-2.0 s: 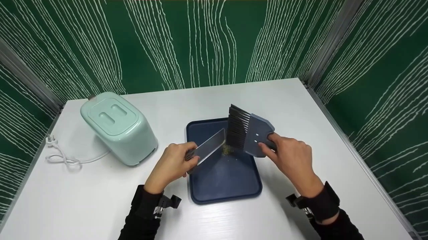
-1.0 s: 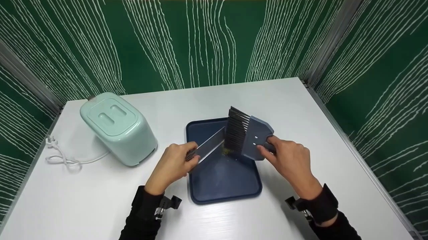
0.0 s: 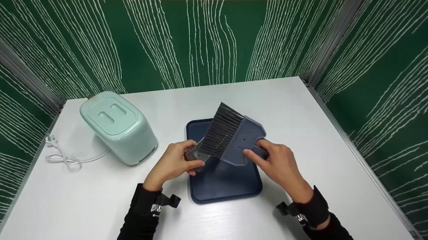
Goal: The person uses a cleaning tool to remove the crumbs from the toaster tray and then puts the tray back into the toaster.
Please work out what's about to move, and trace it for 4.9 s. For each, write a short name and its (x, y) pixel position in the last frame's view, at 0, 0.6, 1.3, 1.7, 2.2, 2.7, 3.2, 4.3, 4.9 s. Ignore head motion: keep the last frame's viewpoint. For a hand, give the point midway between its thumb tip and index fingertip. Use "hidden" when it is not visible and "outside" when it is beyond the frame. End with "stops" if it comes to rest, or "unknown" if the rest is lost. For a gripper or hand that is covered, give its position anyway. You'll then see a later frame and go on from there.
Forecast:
blue hand brush with dark bristles: (240, 139) (240, 137) (255, 135) (249, 139) (234, 147) (239, 146) (251, 138) (239, 150) (240, 147)
metal toaster crumb tray: (201, 151) (200, 149) (208, 143) (206, 143) (196, 151) (202, 146) (208, 145) (202, 147) (203, 147)
right hand: (261, 152) (260, 150) (274, 146) (269, 152) (255, 159) (259, 157) (270, 150) (259, 159) (261, 158)

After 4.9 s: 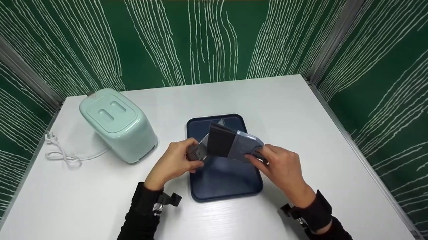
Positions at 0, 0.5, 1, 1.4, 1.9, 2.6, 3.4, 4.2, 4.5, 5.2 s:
blue hand brush with dark bristles: (241, 145) (237, 148) (238, 151) (249, 138) (262, 126) (252, 134) (248, 136) (254, 132) (262, 127) (259, 131)
right hand: (262, 157) (259, 159) (260, 160) (268, 150) (280, 140) (271, 147) (267, 150) (273, 144) (279, 140) (278, 142)

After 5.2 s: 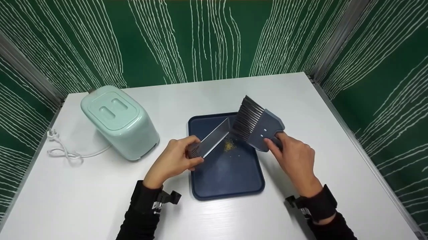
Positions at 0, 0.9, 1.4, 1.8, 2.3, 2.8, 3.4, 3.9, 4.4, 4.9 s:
blue hand brush with dark bristles: (261, 129) (233, 171) (236, 168) (240, 166) (244, 160) (247, 163) (246, 157) (248, 157) (249, 153) (247, 159)
right hand: (281, 141) (258, 173) (258, 172) (260, 170) (266, 165) (268, 167) (267, 163) (268, 162) (269, 159) (267, 164)

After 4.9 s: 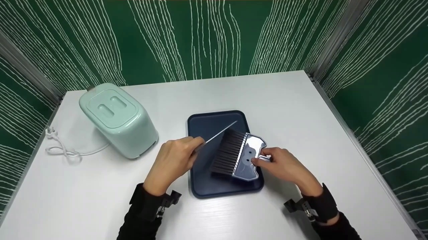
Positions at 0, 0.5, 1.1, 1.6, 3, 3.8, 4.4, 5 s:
blue hand brush with dark bristles: (246, 157) (249, 153) (248, 157) (250, 153) (249, 149) (247, 151) (251, 157) (256, 149)
left hand: (207, 147) (207, 147) (208, 146) (209, 148) (207, 145) (206, 144) (204, 143) (202, 140)
right hand: (266, 162) (267, 158) (266, 163) (268, 159) (270, 157) (267, 159) (270, 162) (276, 156)

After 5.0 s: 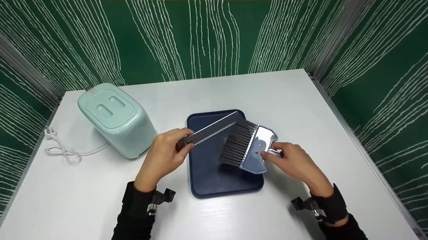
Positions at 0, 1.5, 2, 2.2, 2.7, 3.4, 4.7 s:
blue hand brush with dark bristles: (256, 149) (281, 122) (290, 120) (290, 121) (290, 123) stops
metal toaster crumb tray: (211, 130) (204, 122) (204, 122) (204, 122) (203, 123) (203, 122) (216, 122)
left hand: (201, 140) (201, 136) (200, 137) (200, 137) (200, 138) (201, 139) (221, 142)
right hand: (275, 155) (299, 133) (305, 130) (303, 129) (304, 129) (307, 133) (245, 129)

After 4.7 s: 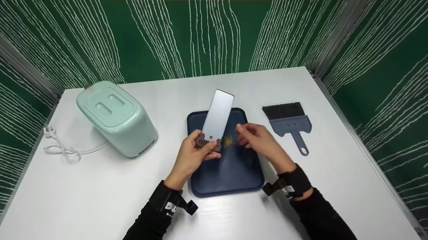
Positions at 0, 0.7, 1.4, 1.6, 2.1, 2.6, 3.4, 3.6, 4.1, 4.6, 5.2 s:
metal toaster crumb tray: (216, 120) (217, 123) (220, 124) (224, 123) (229, 122) (229, 120) (208, 132) (198, 140) (177, 156) (166, 163) (160, 163)
left hand: (221, 140) (230, 146) (235, 152) (233, 157) (232, 156) (229, 148) (181, 126) (160, 124) (135, 118) stops
right hand: (246, 128) (224, 139) (229, 135) (232, 134) (237, 131) (238, 130) (219, 140) (210, 147) (190, 163) (179, 170) (172, 169)

